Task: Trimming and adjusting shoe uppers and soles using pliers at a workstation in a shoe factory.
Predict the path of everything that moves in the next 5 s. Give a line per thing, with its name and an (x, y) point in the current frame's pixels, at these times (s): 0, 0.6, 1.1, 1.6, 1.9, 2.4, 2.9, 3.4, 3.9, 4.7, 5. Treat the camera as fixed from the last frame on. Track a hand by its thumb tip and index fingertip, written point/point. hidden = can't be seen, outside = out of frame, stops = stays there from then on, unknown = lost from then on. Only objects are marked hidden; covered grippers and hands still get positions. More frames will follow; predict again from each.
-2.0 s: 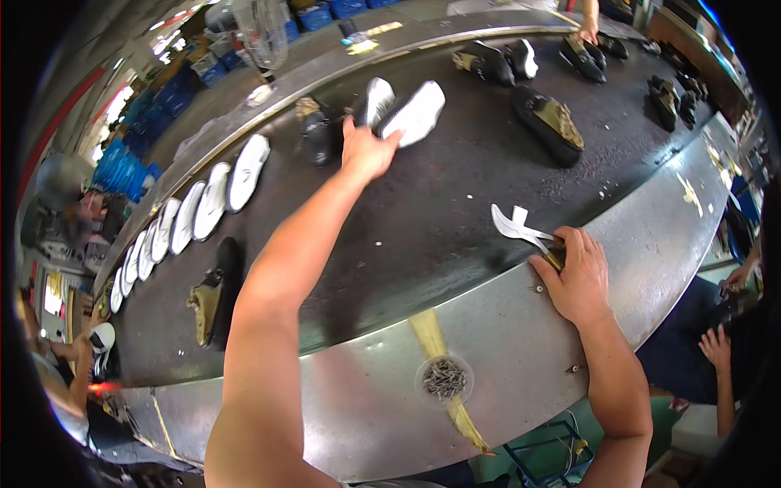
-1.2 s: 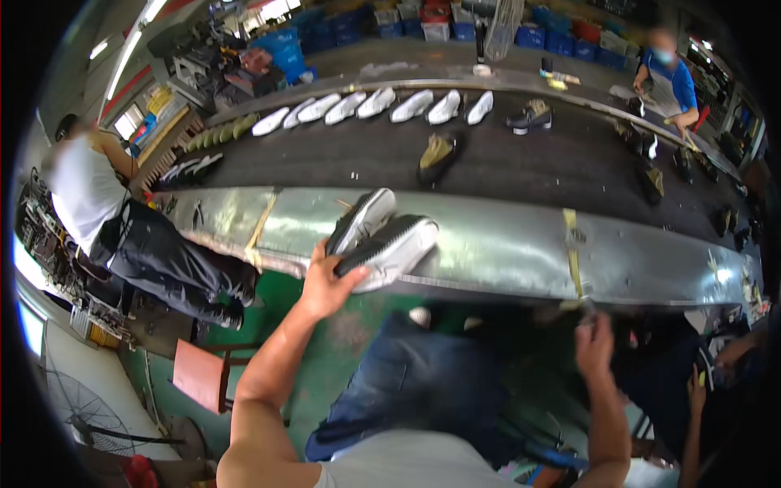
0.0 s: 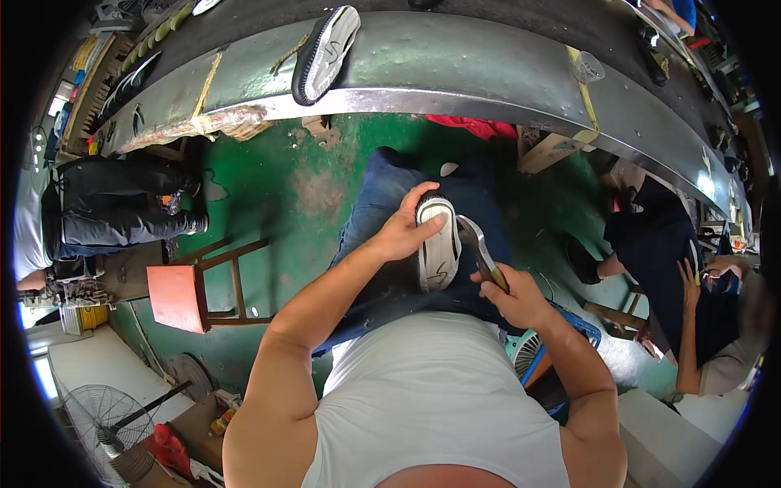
metal lasting pliers: (483, 254) (461, 225) (455, 221) (470, 238) (454, 205) (483, 217) (487, 224) (480, 226) (464, 268) (462, 241) (462, 240)
black shoe with white underside: (437, 244) (437, 241) (432, 240) (434, 242) (438, 240) (448, 248) (456, 243) (442, 249) (454, 243) (442, 235) (445, 236)
left hand: (442, 217)/(437, 185) (433, 207)/(433, 187) (426, 205)/(432, 183) (434, 200)/(436, 186) (438, 215)/(442, 190) (426, 236)/(424, 214) (444, 250)/(430, 215) (427, 264)/(439, 242) (431, 277)/(430, 239) (421, 239)/(417, 223) (432, 250)/(421, 222)
right hand: (486, 282)/(482, 273) (464, 251)/(467, 253) (461, 243)/(467, 235) (476, 258)/(484, 259) (461, 229)/(472, 232) (466, 255)/(466, 241) (467, 261)/(473, 242) (472, 260)/(487, 244) (488, 277)/(489, 263) (479, 253)/(480, 238) (482, 251)/(486, 243)

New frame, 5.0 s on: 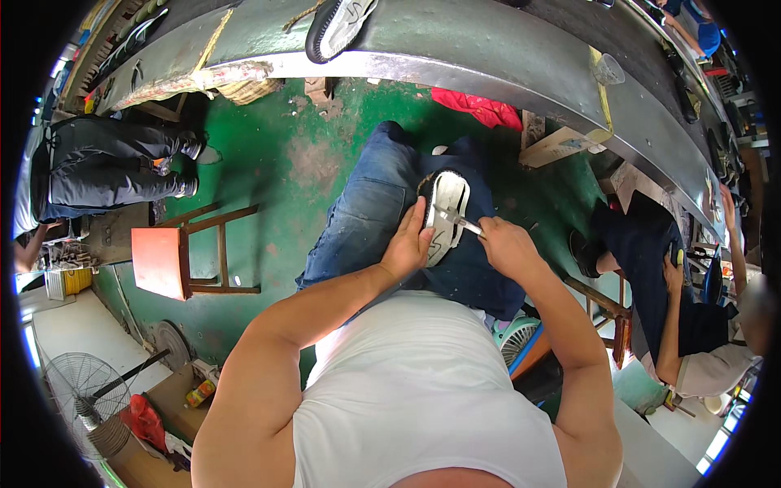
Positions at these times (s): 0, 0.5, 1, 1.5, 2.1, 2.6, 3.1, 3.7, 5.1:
metal lasting pliers: (461, 222) (475, 234) (463, 201) (472, 237) (500, 236) (469, 247) (470, 240) (454, 238) (451, 213)
left hand: (429, 229)/(421, 199) (437, 239)/(444, 206) (439, 245)/(451, 213) (431, 266)/(422, 206) (468, 203)/(460, 174) (425, 227)/(427, 221) (427, 224)/(431, 209) (434, 215)/(426, 193) (442, 221)/(431, 199)
right hand: (480, 236)/(485, 227) (487, 244)/(493, 235) (471, 217)/(483, 220) (473, 263)/(481, 258) (496, 264)/(496, 254) (484, 275)/(481, 249) (486, 268)/(488, 257) (460, 259)/(468, 257) (459, 223)/(476, 227)

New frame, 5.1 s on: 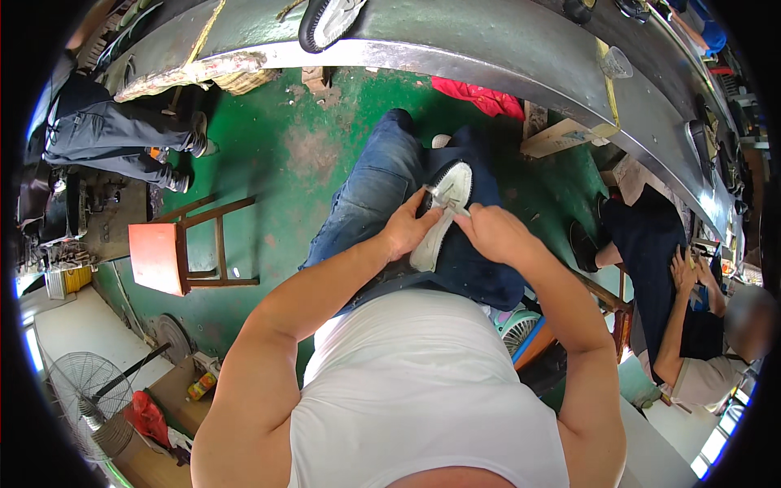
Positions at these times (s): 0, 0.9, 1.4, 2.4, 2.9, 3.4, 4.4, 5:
metal lasting pliers: (451, 206) (449, 257) (457, 266) (461, 211) (491, 234) (492, 228) hidden (489, 200)
black shoe with white underside: (442, 215) (446, 217) (449, 215) (451, 218) (447, 166) outside outside outside
left hand: (443, 214)/(431, 191) (449, 218)/(447, 201) (443, 237)/(431, 200) (438, 262)/(428, 205) (447, 138)/(457, 151) outside outside outside
right hand: (460, 217)/(477, 220) (464, 276)/(476, 266) (468, 283)/(479, 278) (467, 223)/(479, 230) (496, 232)/(483, 248) (498, 231)/(482, 246) (492, 191)/(481, 202) (496, 199)/(478, 221)

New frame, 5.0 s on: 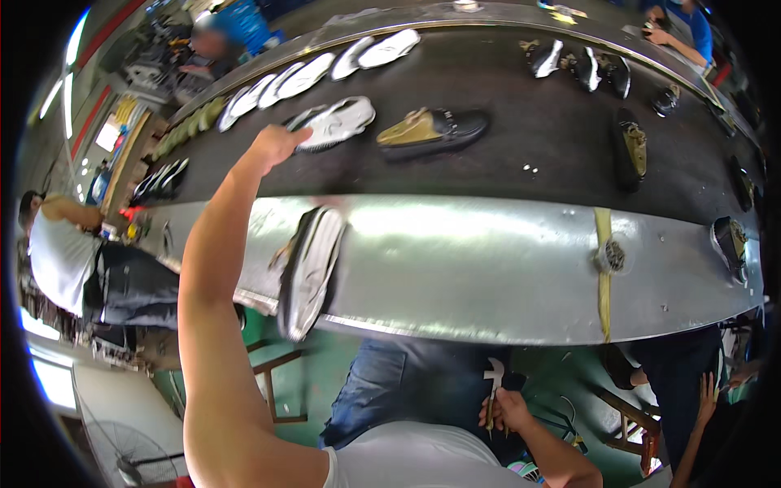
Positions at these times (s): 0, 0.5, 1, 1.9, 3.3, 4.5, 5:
metal lasting pliers: (493, 388) (488, 409) (490, 426) (434, 432) (434, 406) (454, 442) (458, 429)
black shoe with white underside: (310, 271) (310, 271) (373, 380) (416, 417) (422, 413) (456, 412) (451, 403)
black shoe with white underside: (336, 124) (259, 220) (264, 241) stops
black shoe with white underside: (305, 120) (227, 240) (229, 253) stops
left hand: (311, 133)/(289, 147) (320, 203)/(297, 191) (357, 363)/(362, 325) (404, 398)/(407, 372) (410, 392)/(409, 373) (436, 441)/(438, 402) (419, 400)/(429, 392)
right hand: (498, 388)/(482, 406) (494, 411)/(480, 422) (478, 445)/(481, 434) (434, 453)/(429, 444) (438, 434)/(444, 425) (465, 452)/(472, 441) (467, 449)/(474, 430)

